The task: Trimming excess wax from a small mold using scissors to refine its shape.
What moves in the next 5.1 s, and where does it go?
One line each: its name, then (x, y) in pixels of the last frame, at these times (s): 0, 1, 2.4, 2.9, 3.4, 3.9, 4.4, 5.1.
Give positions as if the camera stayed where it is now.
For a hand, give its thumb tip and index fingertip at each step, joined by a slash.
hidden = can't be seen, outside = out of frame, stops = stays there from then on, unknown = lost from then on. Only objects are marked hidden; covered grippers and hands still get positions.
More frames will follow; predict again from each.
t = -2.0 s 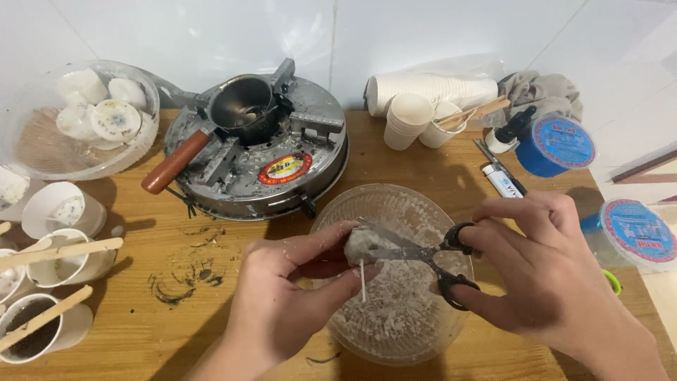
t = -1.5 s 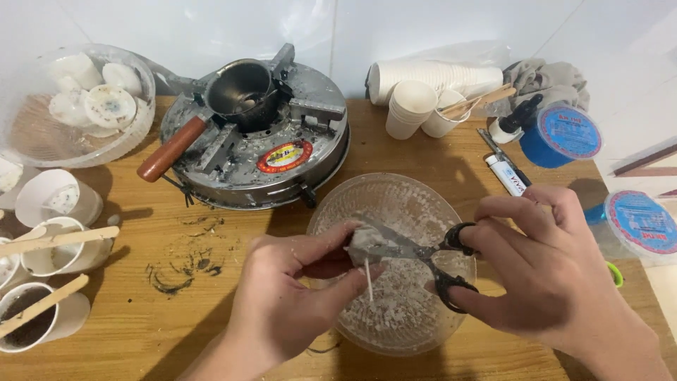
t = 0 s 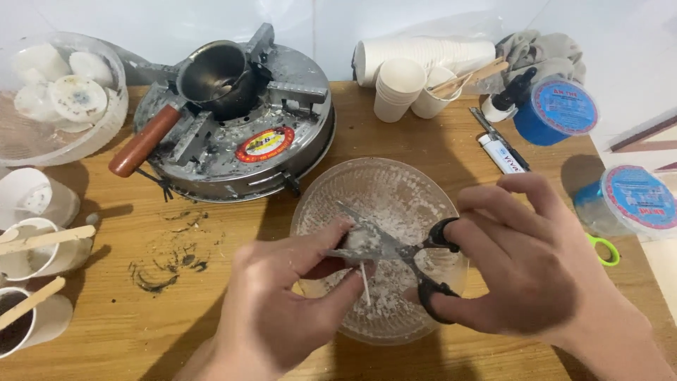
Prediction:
black-handled scissors: (406, 252) (405, 254) (411, 252) (411, 249) (416, 253) (424, 263) (425, 257) (414, 253)
small gray wax candle with wick: (362, 243) (350, 236) (362, 237) (355, 233) (357, 239) stops
left hand: (361, 269)/(351, 221) (354, 254)/(343, 217) (361, 260)/(349, 220) (354, 247)/(342, 219) (350, 249)/(344, 220) (353, 254)/(346, 217) (363, 266)/(352, 219) (370, 272)/(348, 233)
right hand: (414, 275)/(453, 240) (406, 287)/(456, 254) (414, 290)/(461, 256) (406, 302)/(468, 269) (421, 300)/(475, 273) (437, 305)/(480, 278) (435, 303)/(472, 269) (409, 298)/(460, 251)

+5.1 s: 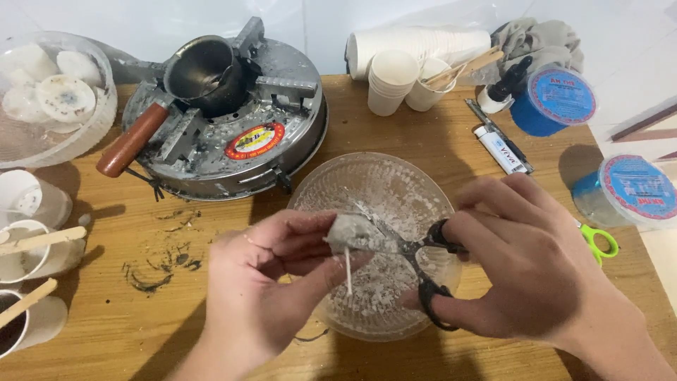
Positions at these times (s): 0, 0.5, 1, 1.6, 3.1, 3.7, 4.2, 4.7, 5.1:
black-handled scissors: (407, 248) (413, 252) (413, 258) (410, 262) (409, 256) (410, 257) (413, 263) (412, 255) (412, 261)
small gray wax candle with wick: (350, 234) (340, 230) (345, 236) (349, 240) (347, 233) (354, 244) (364, 248) (355, 240) (351, 242)
right hand: (403, 293)/(453, 245) (409, 284)/(465, 255) (411, 292)/(468, 264) (411, 292)/(463, 267) (405, 296)/(460, 259) (408, 291)/(471, 275) (400, 295)/(464, 257) (400, 298)/(464, 257) (405, 298)/(470, 278)

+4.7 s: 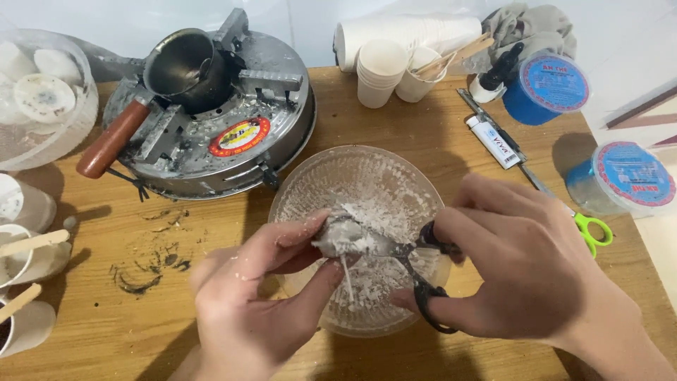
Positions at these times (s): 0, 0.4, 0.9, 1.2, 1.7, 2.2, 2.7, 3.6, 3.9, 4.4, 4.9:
right hand: (390, 293)/(453, 250) (394, 293)/(459, 271) (390, 283)/(459, 269) (391, 275)/(452, 254) (417, 280)/(460, 263) (401, 277)/(460, 268) (389, 274)/(454, 255) (395, 285)/(462, 261) (386, 287)/(453, 252) (387, 287)/(453, 249) (385, 285)/(459, 257)

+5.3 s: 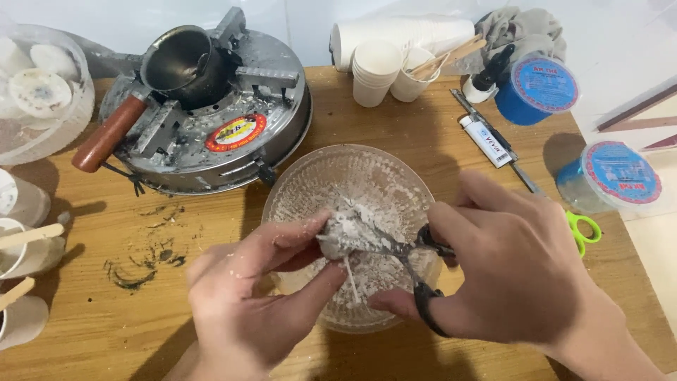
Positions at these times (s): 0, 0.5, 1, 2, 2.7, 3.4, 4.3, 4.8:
black-handled scissors: (401, 250) (412, 247) (418, 257) (419, 258) (416, 255) (430, 232) (440, 227) (446, 243)
small gray wax candle with wick: (338, 238) (350, 241) (361, 259) (359, 253) (356, 251) (355, 240) (415, 244) (423, 245)
left hand: (348, 262)/(322, 223) (345, 270)/(349, 218) (363, 283)/(374, 268) (350, 277)/(359, 231) (349, 275)/(351, 227) (348, 273)/(343, 220) (412, 252)/(404, 243) (424, 261)/(414, 249)
right hand: (371, 297)/(449, 245) (384, 283)/(469, 237) (394, 272)/(485, 244) (394, 282)/(478, 243) (391, 282)/(473, 244) (417, 246)/(498, 234) (515, 196)/(532, 233) (515, 213)/(535, 247)

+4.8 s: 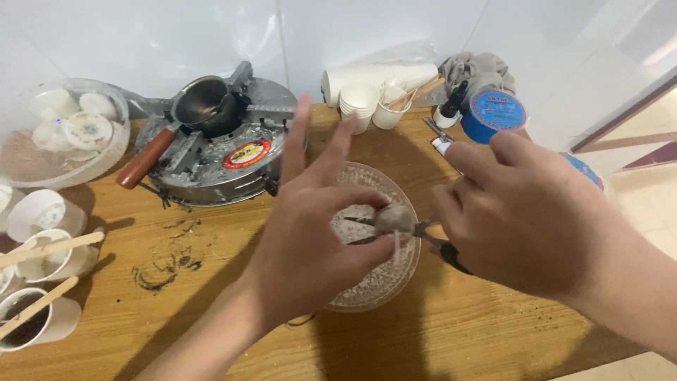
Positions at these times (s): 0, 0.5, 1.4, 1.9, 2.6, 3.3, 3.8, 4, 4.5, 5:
black-handled scissors: (419, 229) (429, 216) (416, 211) (430, 224) (403, 236) stops
small gray wax candle with wick: (395, 220) (350, 211) (359, 207) (344, 208) (353, 222) (345, 220) stops
left hand: (397, 232)/(388, 223) (365, 226)/(364, 208) (357, 213)/(347, 217) (347, 230)/(344, 195) (347, 239)/(347, 202) (344, 235)/(334, 200) stops
right hand: (467, 200)/(485, 225) (490, 200)/(499, 211) (450, 223)/(491, 197) (421, 272)/(463, 236) (388, 273)/(436, 231) (385, 266)/(436, 228) (390, 260)/(445, 236) (385, 272)/(441, 237) (385, 278)/(438, 240) (387, 261)/(443, 242)

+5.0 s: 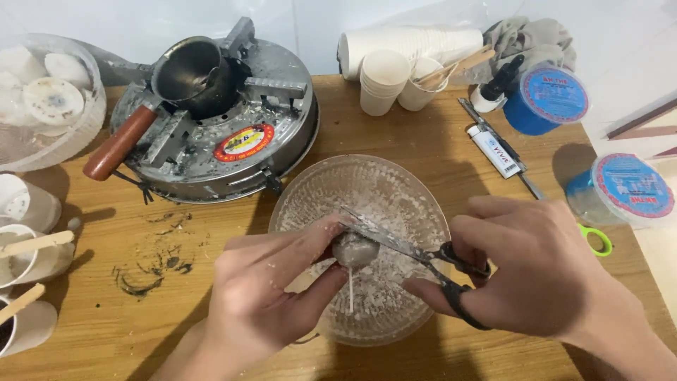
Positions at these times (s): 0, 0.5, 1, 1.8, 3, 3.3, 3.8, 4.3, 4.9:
black-handled scissors: (424, 256) (431, 253) (422, 262) (421, 261) (424, 263) (415, 266) (421, 263) stops
small gray wax candle with wick: (355, 248) (356, 247) (368, 256) (366, 258) (350, 246) (370, 263) (356, 251) (357, 249) (354, 244)
left hand: (355, 261)/(343, 223) (358, 277)/(346, 232) (374, 288)/(357, 235) (365, 283)/(355, 238) (358, 273)/(335, 227) (369, 284)/(355, 240) (367, 276)/(353, 236) (363, 270)/(346, 235) (361, 269)/(343, 230)
right hand: (408, 286)/(480, 270) (404, 286)/(470, 236) (399, 296)/(474, 246) (395, 288)/(474, 250) (404, 278)/(487, 260) (390, 297)/(470, 252) (400, 278)/(487, 260) (397, 281)/(483, 262) (403, 277)/(482, 255)

